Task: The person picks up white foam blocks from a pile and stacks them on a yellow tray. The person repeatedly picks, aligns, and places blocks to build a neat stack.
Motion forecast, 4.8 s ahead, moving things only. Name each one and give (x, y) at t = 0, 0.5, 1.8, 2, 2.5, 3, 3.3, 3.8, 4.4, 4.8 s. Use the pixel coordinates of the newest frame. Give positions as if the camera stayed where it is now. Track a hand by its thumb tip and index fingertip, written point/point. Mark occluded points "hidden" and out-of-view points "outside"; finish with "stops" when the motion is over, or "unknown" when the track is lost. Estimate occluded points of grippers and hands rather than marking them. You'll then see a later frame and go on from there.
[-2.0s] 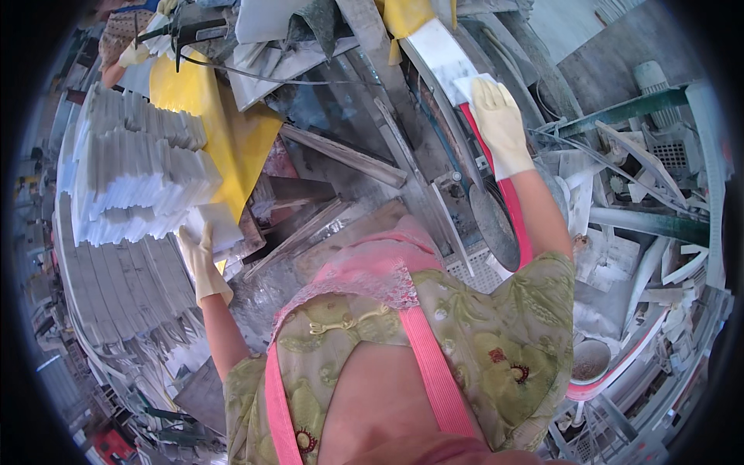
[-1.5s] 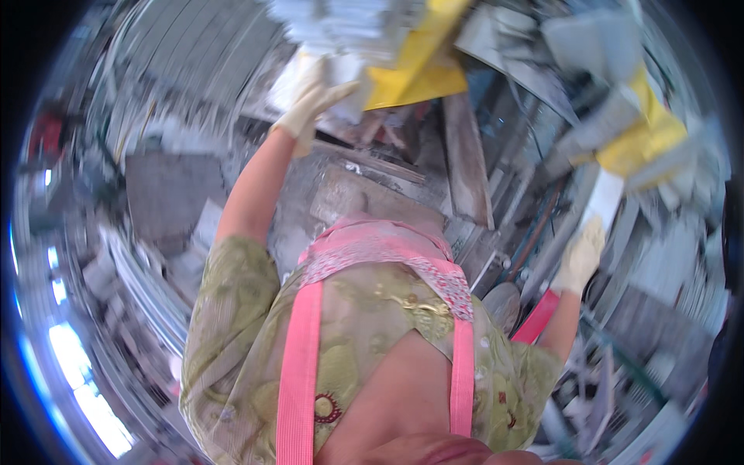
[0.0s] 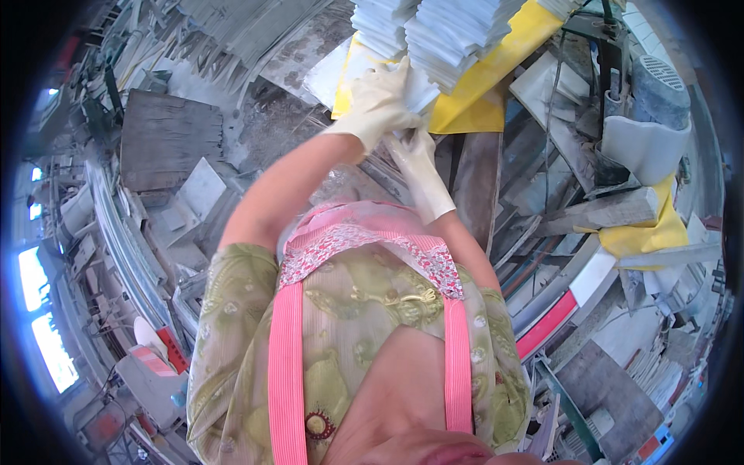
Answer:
stack of white square tiles: (415, 93) (388, 90) (407, 88) (406, 88) (273, 70) (178, 87) (173, 79) (215, 32) outside outside
left hand: (416, 120)/(403, 55) (363, 78)/(332, 49) (404, 121)/(385, 61) (405, 124)/(387, 63) (270, 72)/(288, 67) (171, 87)/(181, 86) (166, 80)/(173, 82) (215, 32)/(217, 30) outside outside
right hand: (376, 132)/(403, 116) (445, 77)/(420, 68) (420, 68)/(400, 69) (427, 68)/(409, 67) (301, 40)/(316, 20) (295, 19)/(299, 22) (329, 55)/(331, 59) (349, 93)/(342, 102) outside outside

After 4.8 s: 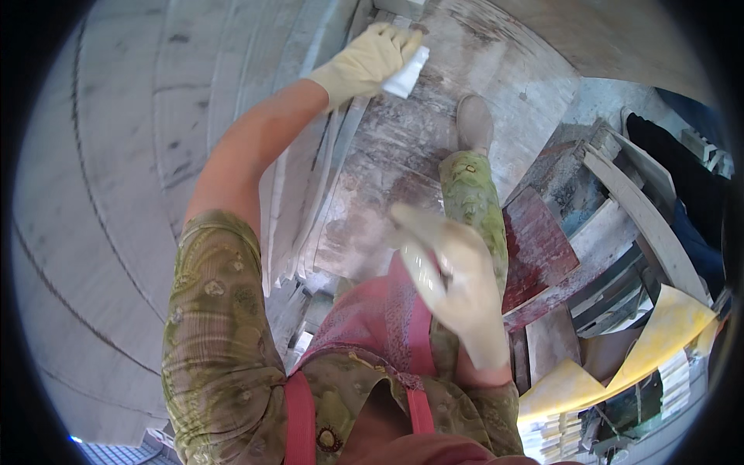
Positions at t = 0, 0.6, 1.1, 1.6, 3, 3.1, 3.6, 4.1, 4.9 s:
stack of white square tiles: (403, 70) (401, 36) (399, 28) (383, 27) stops
left hand: (379, 65)/(415, 31) (393, 31)/(409, 6) (381, 19)/outside (402, 73)/(402, 35) (345, 93)/(353, 92) (347, 94)/(354, 92) (351, 89)/(353, 86) (344, 132)/(336, 123) (259, 291)/(271, 280)
right hand: (411, 248)/(402, 209) (440, 278)/(436, 230) (431, 265)/(421, 214) (445, 218)/(438, 168) (402, 12)/(417, 6) (404, 12)/(418, 4) (419, 39)/(436, 27) (460, 82)/(472, 58) (406, 333)/(410, 330)

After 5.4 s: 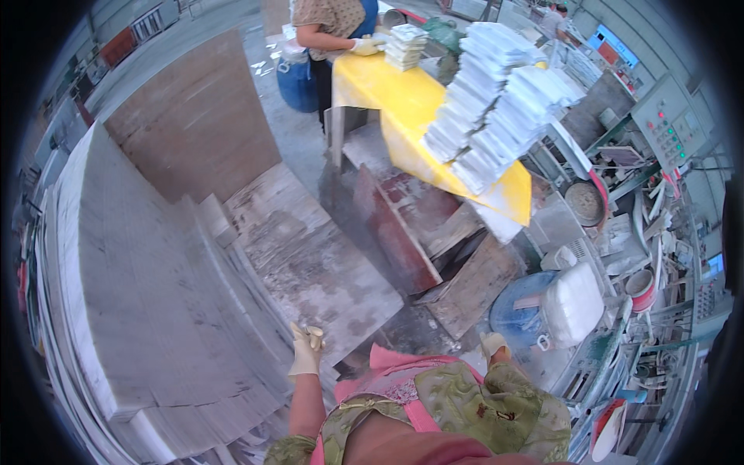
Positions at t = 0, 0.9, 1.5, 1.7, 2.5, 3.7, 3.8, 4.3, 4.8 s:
small bundle of white tiles: hidden hidden hidden hidden (577, 165) (573, 160) (571, 159) (568, 144) (502, 181)
left hand: (287, 320)/(317, 333) (542, 267)/(537, 269) (558, 186)/(553, 190) (547, 176)/(544, 179) (561, 156)/(554, 161) (555, 163)/(548, 167) (556, 163)/(548, 167) (555, 167)/(546, 171) (518, 172)/(505, 193)
right hand: (477, 335)/(480, 341) (537, 320)/(527, 325) (569, 236)/(565, 244) (583, 206)/(582, 211) (578, 183)/(578, 164) (572, 173)/(571, 154) (571, 173)/(570, 153) (570, 150)/(568, 153) (510, 195)/(493, 189)

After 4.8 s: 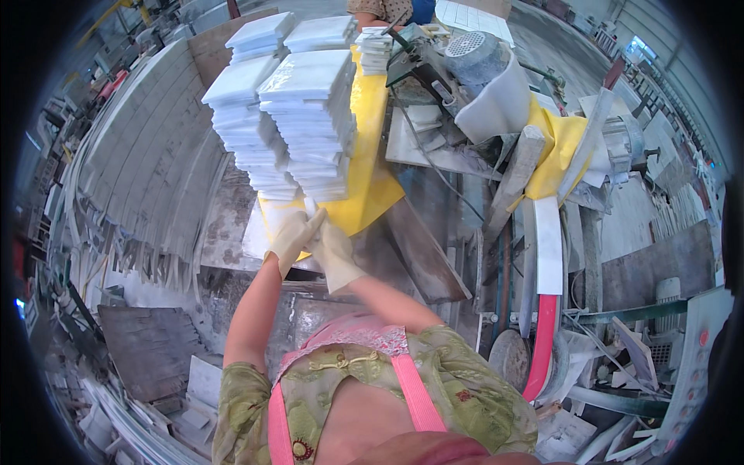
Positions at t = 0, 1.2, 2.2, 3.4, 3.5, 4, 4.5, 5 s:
small bundle of white tiles: (309, 210) (306, 214) (292, 225) (310, 224) (308, 223) (310, 225) (314, 215) (321, 222)
pair of white square tiles: hidden hidden (544, 298) (558, 241) (544, 250) (337, 219) hidden hidden
left hand: (325, 211)/(317, 230) (315, 220)/(308, 224) (294, 213)/(288, 216) (313, 219)/(306, 221) (310, 218)/(303, 220) (315, 214)/(310, 229) (325, 224)/(310, 223) (323, 229)/(318, 228)
right hand: (299, 227)/(312, 217) (312, 210)/(306, 216) (533, 304)/(555, 281) (547, 247)/(549, 245) (540, 242)/(539, 240) (316, 224)/(327, 206) (328, 210)/(317, 201) (311, 207)/(314, 213)

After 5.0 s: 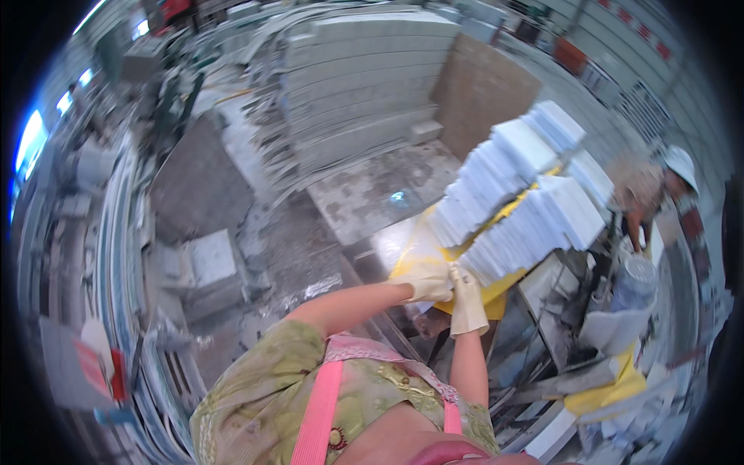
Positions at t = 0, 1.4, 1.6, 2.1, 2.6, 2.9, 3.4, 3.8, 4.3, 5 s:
small bundle of white tiles: (448, 282) (427, 279) (428, 277) (430, 278) (430, 279) (437, 278) (432, 265) (424, 263) (419, 257) (419, 253)
few white square tiles: hidden hidden hidden hidden hidden hidden hidden (514, 462) (515, 457) (538, 439)
left hand: (446, 290)/(440, 283) (435, 295)/(414, 257) (431, 293)/(412, 257) (431, 293)/(426, 257) (443, 285)/(431, 273) (448, 285)/(435, 272) (443, 278)/(428, 258) (434, 271)/(423, 249) (431, 264)/(415, 246) (429, 263)/(411, 244)
right hand: (454, 267)/(447, 270) (450, 268)/(441, 263) (451, 271)/(443, 266) (449, 271)/(444, 263) (441, 285)/(449, 259) (452, 273)/(447, 267) (515, 388)/(524, 377) outside (499, 460)/(528, 455) (525, 445)/(544, 433)

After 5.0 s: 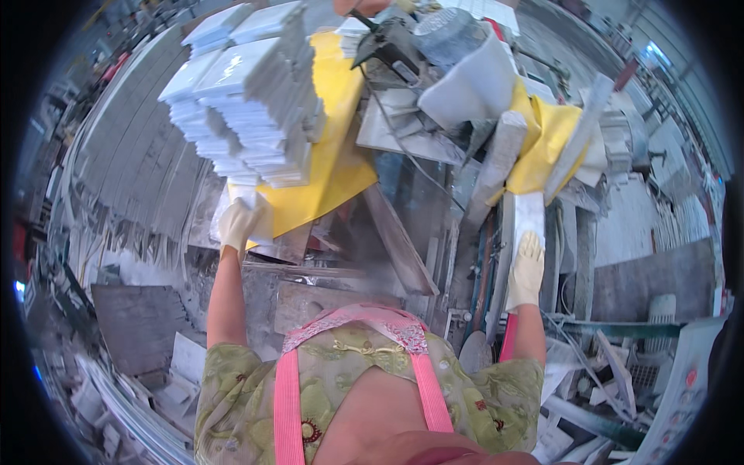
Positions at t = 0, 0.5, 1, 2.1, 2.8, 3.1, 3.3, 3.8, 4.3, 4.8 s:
small bundle of white tiles: (250, 209) (251, 211) (261, 208) stops
few white square tiles: (529, 242) (423, 212) (284, 209) hidden hidden hidden hidden hidden hidden hidden
left hand: (260, 209)/(241, 210) (269, 200)/(253, 209) (272, 198)/(257, 208) (281, 208)/(257, 206) (272, 202)/(260, 200) (267, 198)/(256, 203) stops
right hand: (522, 258)/(527, 233) (425, 211)/(423, 209) (269, 214)/(278, 198) (288, 210)/(279, 191) (290, 246)/(290, 193) (284, 245)/(280, 186) (275, 247)/(275, 184) (266, 227)/(272, 183) (260, 207)/(266, 185) (276, 246)/(279, 188)

